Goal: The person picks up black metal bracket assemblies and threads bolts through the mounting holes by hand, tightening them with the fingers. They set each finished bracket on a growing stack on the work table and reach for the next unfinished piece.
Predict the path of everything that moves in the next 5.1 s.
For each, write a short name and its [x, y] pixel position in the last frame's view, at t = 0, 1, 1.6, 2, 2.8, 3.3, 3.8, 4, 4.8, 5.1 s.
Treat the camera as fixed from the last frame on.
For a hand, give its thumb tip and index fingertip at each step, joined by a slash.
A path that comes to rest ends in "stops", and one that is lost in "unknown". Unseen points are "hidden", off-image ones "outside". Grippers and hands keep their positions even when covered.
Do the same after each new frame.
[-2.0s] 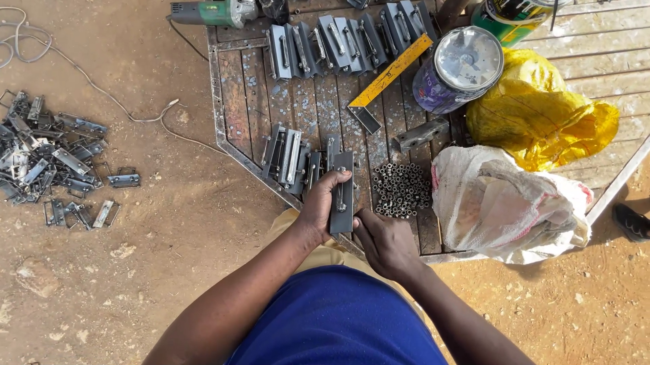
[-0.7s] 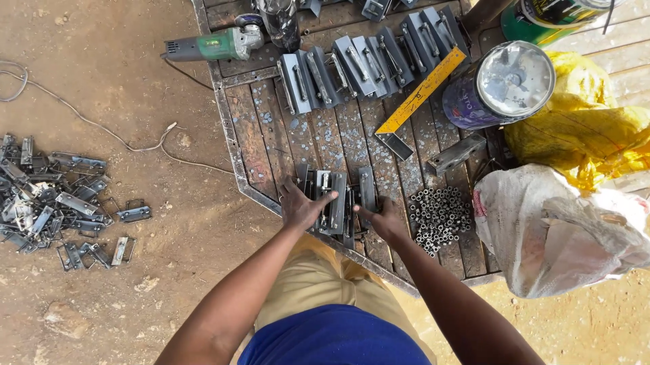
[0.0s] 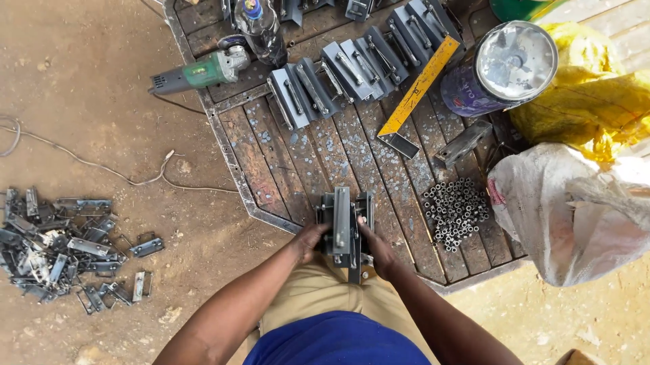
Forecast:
dark metal bracket with U-bolt: [342, 220] outside outside outside outside outside outside outside outside outside
stack of dark metal brackets: [345, 225] outside outside outside outside outside outside outside outside outside
left hand: [333, 224]/[321, 221] outside outside outside outside outside outside outside outside outside
right hand: [360, 223]/[368, 225] outside/[551, 357] outside outside outside outside outside outside outside outside

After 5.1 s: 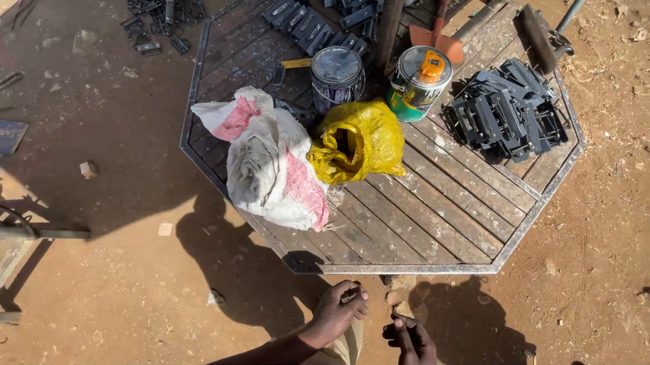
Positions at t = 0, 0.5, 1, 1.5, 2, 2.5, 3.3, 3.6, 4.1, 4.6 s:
row of grey metal brackets: [313, 30] [313, 30] [313, 30] [313, 30] [313, 30] [313, 30] [312, 15] [308, 1] [306, 1] [300, 0]
left hand: [368, 293]/[366, 298] [202, 242]/[214, 249] [93, 160]/[95, 165] [111, 77]/[113, 82] [169, 6]/[177, 14] outside outside/[285, 7] outside [286, 11]/[286, 21] [288, 12]/[287, 26]
right hand: [399, 319]/[394, 316] [258, 256]/[257, 257] [123, 143]/[122, 149] [149, 49]/[150, 52] outside outside/[329, 1] [347, 8]/[359, 41] [344, 2]/[355, 29] outside/[343, 11] outside/[340, 33]

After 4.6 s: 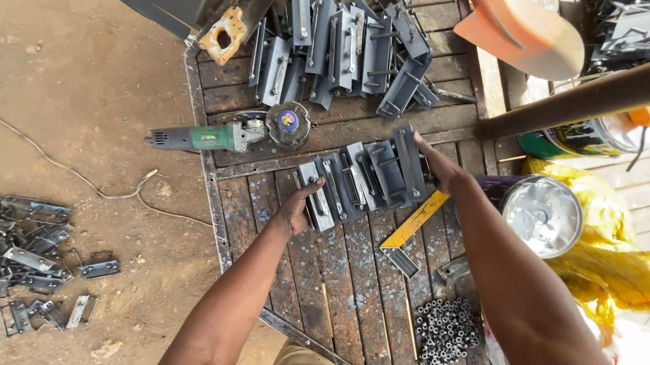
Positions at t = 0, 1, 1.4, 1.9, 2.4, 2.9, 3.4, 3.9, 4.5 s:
row of grey metal brackets: [363, 180] [333, 271] [332, 275] [336, 263] [330, 262] [339, 268] stops
dark metal bracket with U-bolt: hidden hidden hidden [289, 267] [268, 261] [259, 246] [285, 243] [304, 267] outside
small steel hex nut: hidden hidden hidden hidden hidden hidden hidden [325, 187] outside
left hand: [318, 186]/[317, 191] [312, 270]/[296, 252] [307, 269]/[282, 291] [292, 259]/[280, 259] [276, 257]/[249, 244] [264, 252]/[242, 222] [294, 241]/[255, 191] [292, 250]/[299, 229] outside
right hand: [419, 133]/[419, 146] [371, 250]/[355, 251] [374, 249]/[373, 244] [384, 259]/[386, 254] [376, 245]/[383, 249] [359, 181]/[365, 179] [313, 132]/[319, 119] [327, 181]/[335, 177] outside

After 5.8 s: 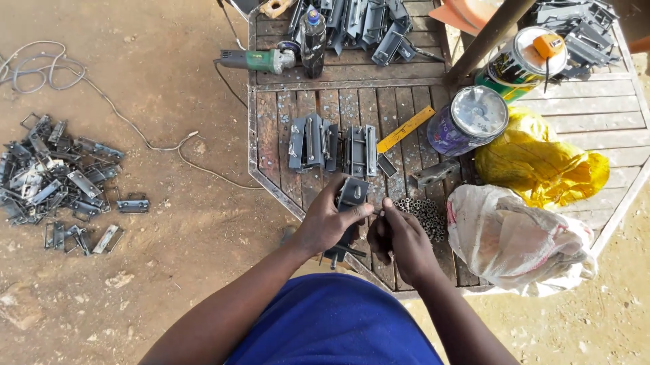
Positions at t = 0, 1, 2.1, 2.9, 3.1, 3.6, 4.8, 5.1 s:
dark metal bracket with U-bolt: [346, 218] [362, 206] [366, 208] [376, 208] [379, 210] [373, 206] [371, 213] [368, 204]
small steel hex nut: [382, 212] [395, 204] [398, 201] [407, 196] hidden hidden hidden hidden
small steel hex nut: hidden hidden hidden hidden hidden hidden [420, 234] [403, 231]
left hand: [368, 204]/[359, 193] [383, 194]/[378, 183] [392, 189]/[388, 184] [398, 187]/[395, 179] [393, 181]/[388, 178] [386, 167]/[392, 176] [387, 190]/[371, 184] [387, 182]/[372, 171]
right hand: [387, 198]/[384, 234] [401, 195]/[386, 219] [395, 206]/[400, 199] [511, 200]/[473, 183] [521, 210]/[470, 183] [468, 252]/[399, 219] [423, 238]/[423, 229] [401, 236]/[403, 223]

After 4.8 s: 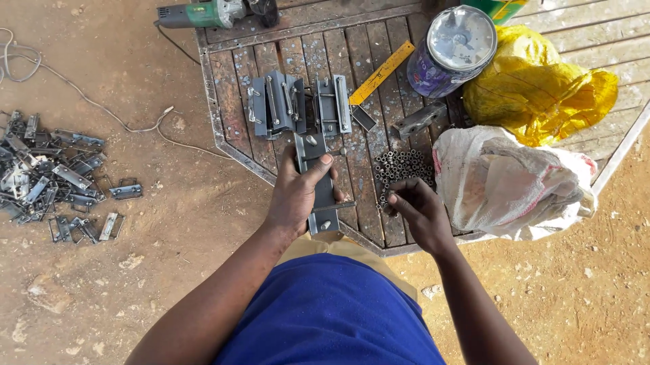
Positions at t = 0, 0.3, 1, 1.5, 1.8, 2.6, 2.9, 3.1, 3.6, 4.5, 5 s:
dark metal bracket with U-bolt: [318, 184] [313, 174] [299, 185] [295, 190] [293, 188] [299, 181] [300, 182] [301, 185] [308, 195] [312, 205] [305, 196]
small steel hex nut: [389, 195] [351, 200] [328, 211] [326, 214] [325, 212] [330, 205] [328, 208] [322, 211] hidden hidden hidden
small steel hex nut: hidden hidden hidden hidden hidden hidden hidden hidden hidden [356, 175] [331, 157]
left hand: [331, 155]/[317, 150] [328, 146]/[315, 134] [313, 158]/[308, 146] [305, 161]/[299, 151] [305, 161]/[299, 152] [312, 151]/[306, 141] [315, 153]/[309, 142] [317, 157]/[310, 145] [287, 162]/[293, 152] [299, 161]/[317, 158] [293, 150]/[314, 145]
right hand: [391, 198]/[392, 189] [350, 206]/[351, 191] [327, 204]/[328, 227] [322, 204]/[330, 232] [326, 203]/[329, 232] [332, 191]/[334, 224] [332, 192]/[335, 233] [325, 213]/[332, 215] [403, 212]/[409, 208] [358, 179]/[356, 165] [331, 157]/[325, 149]

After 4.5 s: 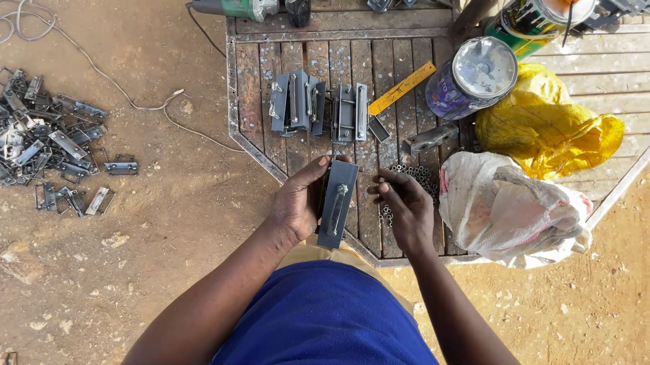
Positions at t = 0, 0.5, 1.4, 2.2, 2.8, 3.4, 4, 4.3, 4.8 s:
dark metal bracket with U-bolt: [337, 203] [334, 193] [344, 178] [344, 179] [345, 189] [345, 190] [354, 193] [355, 195] [354, 198]
small steel hex nut: [380, 180] [364, 159] [376, 143] [380, 151] [382, 164] [378, 163] [388, 168] [390, 170] [384, 172]
left hand: [332, 158]/[347, 158] [331, 147]/[349, 145] [342, 130]/[350, 132] [346, 130]/[367, 130] [351, 146]/[367, 143] [343, 141]/[362, 139] [357, 146]/[372, 145] stops
right hand: [382, 185]/[381, 170] [366, 159]/[359, 150] [377, 149]/[376, 136] [379, 155]/[375, 150] [387, 150]/[383, 185] [374, 168]/[377, 153] [401, 148]/[387, 195] [395, 154]/[391, 197] [385, 167]/[382, 172]

